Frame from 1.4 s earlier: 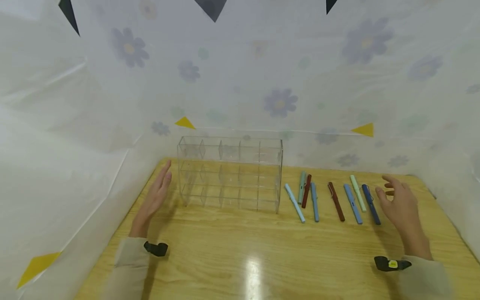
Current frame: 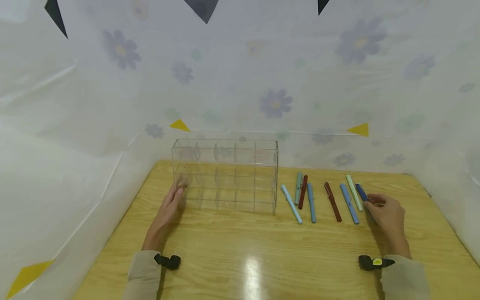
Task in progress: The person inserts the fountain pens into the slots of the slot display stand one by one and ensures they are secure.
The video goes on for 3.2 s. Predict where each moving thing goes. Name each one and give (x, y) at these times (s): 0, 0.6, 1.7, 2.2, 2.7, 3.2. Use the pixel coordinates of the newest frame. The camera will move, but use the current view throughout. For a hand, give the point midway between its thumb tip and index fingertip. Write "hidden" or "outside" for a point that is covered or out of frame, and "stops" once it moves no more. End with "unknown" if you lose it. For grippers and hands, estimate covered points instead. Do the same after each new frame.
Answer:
dark blue fountain pen: (366, 203) (370, 196) (349, 184) (331, 175) (314, 165) (291, 153)
right hand: (369, 200) (374, 195) (351, 179) (336, 166) (321, 151) (300, 136)

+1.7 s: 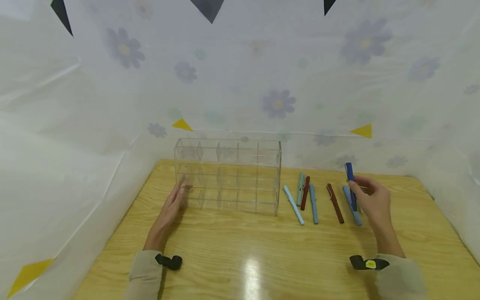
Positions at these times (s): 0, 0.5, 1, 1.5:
dark blue fountain pen: (352, 186) (334, 176) (317, 166) (294, 154)
right hand: (354, 180) (339, 167) (324, 152) (304, 137)

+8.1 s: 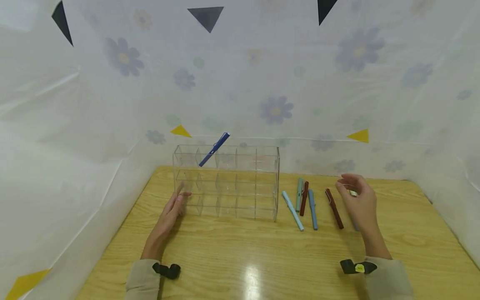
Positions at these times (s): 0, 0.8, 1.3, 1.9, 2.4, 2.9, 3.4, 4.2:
pale green fountain pen: (354, 195) (354, 195) (356, 199) (357, 194) (355, 188) (343, 188) (332, 179) (305, 160)
right hand: (341, 180) (359, 191) (360, 200) (362, 196) (356, 185) (343, 182) (331, 171) (309, 142)

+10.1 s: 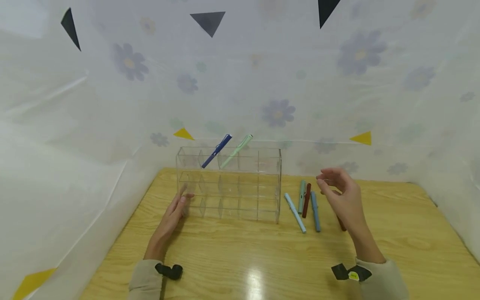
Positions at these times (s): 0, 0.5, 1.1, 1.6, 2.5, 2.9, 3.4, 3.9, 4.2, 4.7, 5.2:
sky blue fountain pen: (354, 212) (354, 212) (354, 212) (354, 212) (353, 207) (356, 199) (349, 196) (336, 189) (329, 183) (318, 169) (300, 155)
right hand: (322, 176) (337, 181) (351, 189) (353, 198) (353, 200) (354, 192) (349, 184) (339, 175) (335, 166) (324, 151) (308, 138)

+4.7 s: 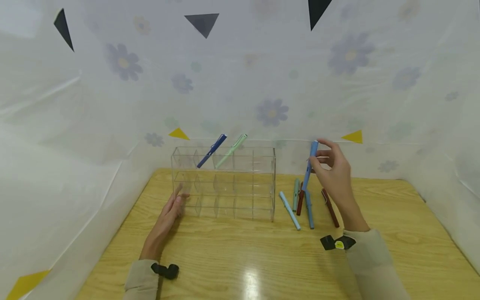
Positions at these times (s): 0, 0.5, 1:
sky blue fountain pen: (310, 166) (292, 153) (276, 142)
right hand: (316, 149) (301, 137) (285, 126)

